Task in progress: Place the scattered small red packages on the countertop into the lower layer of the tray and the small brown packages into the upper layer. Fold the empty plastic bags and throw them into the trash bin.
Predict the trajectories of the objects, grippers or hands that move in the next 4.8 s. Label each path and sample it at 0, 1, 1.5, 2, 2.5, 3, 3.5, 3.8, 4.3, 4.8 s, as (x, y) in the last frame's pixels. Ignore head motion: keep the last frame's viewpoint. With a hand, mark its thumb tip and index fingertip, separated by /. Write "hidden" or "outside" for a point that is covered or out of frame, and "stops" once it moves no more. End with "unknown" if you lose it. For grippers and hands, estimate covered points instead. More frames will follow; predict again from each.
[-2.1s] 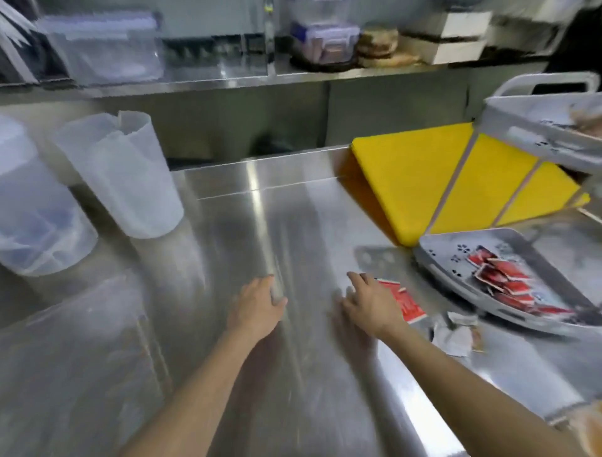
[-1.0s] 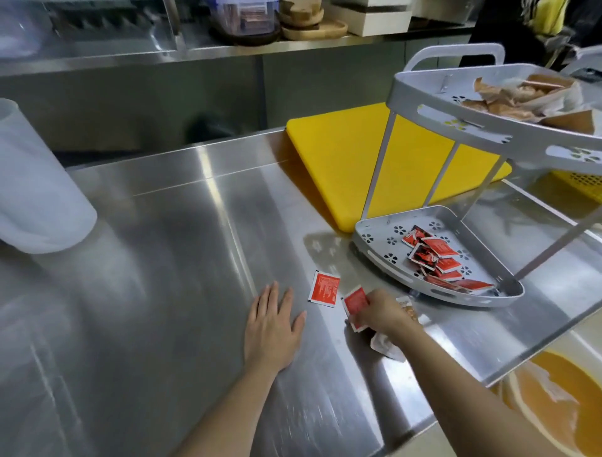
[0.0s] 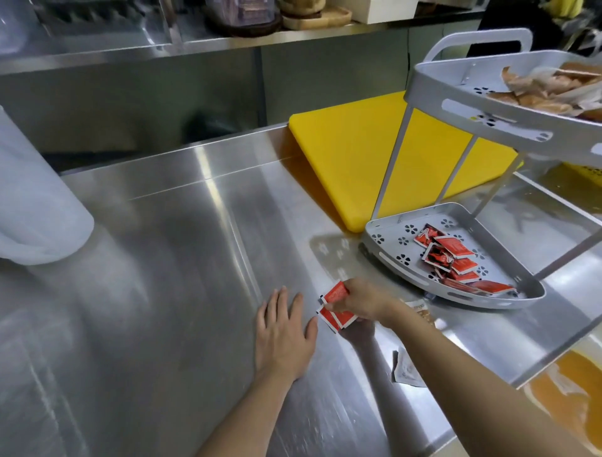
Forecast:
red sachet: (336, 296) (424, 263) (424, 263) (424, 263) (424, 263) (424, 263) hidden hidden hidden hidden
brown and white sachet: (421, 313) (419, 313) (425, 369) (413, 335) outside hidden hidden hidden hidden hidden
white and brown sachet: (407, 368) (407, 368) (418, 381) (430, 349) outside hidden hidden hidden hidden hidden
clear plastic bag: (33, 396) (33, 396) (33, 396) (33, 396) (33, 396) (33, 396) (33, 396) (33, 396) outside (50, 444)
left hand: (312, 318)/(296, 301) (313, 315)/(297, 292) (312, 316)/(297, 293) (341, 321)/(322, 290) (372, 316)/(352, 310) (367, 321)/(355, 287) (166, 335)/(144, 319) outside outside outside
right hand: (324, 308)/(335, 304) (409, 324)/(435, 301) (417, 369)/(421, 358) (416, 360)/(420, 346) (566, 123)/(597, 88) (571, 58)/outside (225, 257)/(233, 214) (111, 359)/(128, 317) (42, 425)/(71, 394) (135, 366)/(138, 371)

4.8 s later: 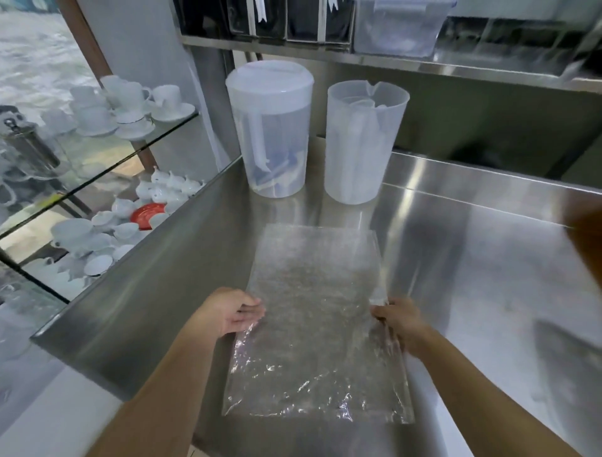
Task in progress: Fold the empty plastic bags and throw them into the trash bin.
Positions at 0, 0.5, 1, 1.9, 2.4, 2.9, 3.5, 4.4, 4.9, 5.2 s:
clear plastic bag: (317, 318) (386, 342) (391, 349) (409, 363) (453, 385) (516, 397) (522, 382) outside (601, 384) outside
left hand: (259, 304)/(260, 305) (319, 316)/(314, 317) (318, 320)/(314, 317) (331, 323)/(331, 319) (353, 294)/(357, 294) (386, 275)/(398, 274) (425, 297)/(428, 276) (535, 339)/(510, 270) (486, 303)/(498, 310) (462, 304)/(496, 303)
right hand: (371, 313)/(375, 319) (446, 343)/(444, 349) (443, 340)/(446, 348) (465, 356)/(459, 350) (517, 355)/(524, 356) (599, 340)/(599, 350) outside outside outside/(597, 350) outside

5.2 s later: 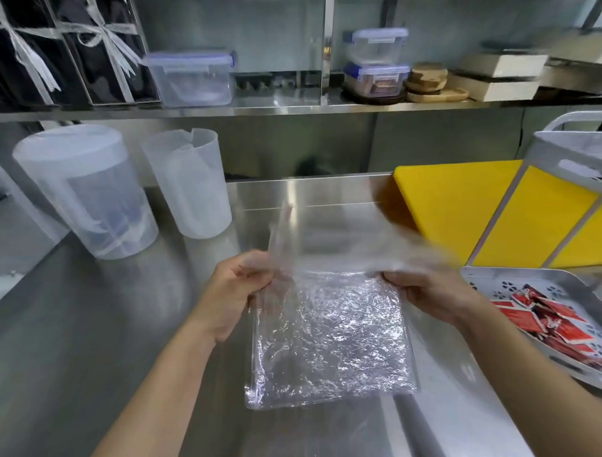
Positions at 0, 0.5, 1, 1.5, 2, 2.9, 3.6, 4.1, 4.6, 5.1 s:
clear plastic bag: (331, 316) (322, 335) (347, 348) (324, 310) (347, 305) (368, 359) (454, 388) outside outside outside
left hand: (272, 280)/(284, 268) (260, 284)/(281, 272) (265, 333)/(282, 299) (308, 292)/(310, 285) (326, 315)/(322, 299) (318, 318)/(329, 313) (419, 374)/(409, 350) outside outside outside
right hand: (379, 284)/(377, 278) (386, 289)/(374, 281) (361, 286)/(360, 281) (354, 276)/(384, 226) (361, 309)/(361, 306) (386, 349)/(381, 341) (507, 405)/(492, 361) outside outside outside

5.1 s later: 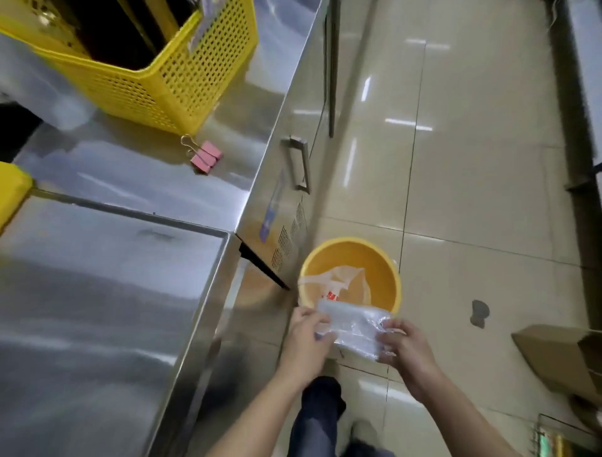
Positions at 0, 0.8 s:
clear plastic bag: (354, 328) (337, 302)
left hand: (333, 331)/(331, 320) (338, 310)/(330, 302)
right hand: (377, 340)/(380, 329) (341, 309)/(347, 299)

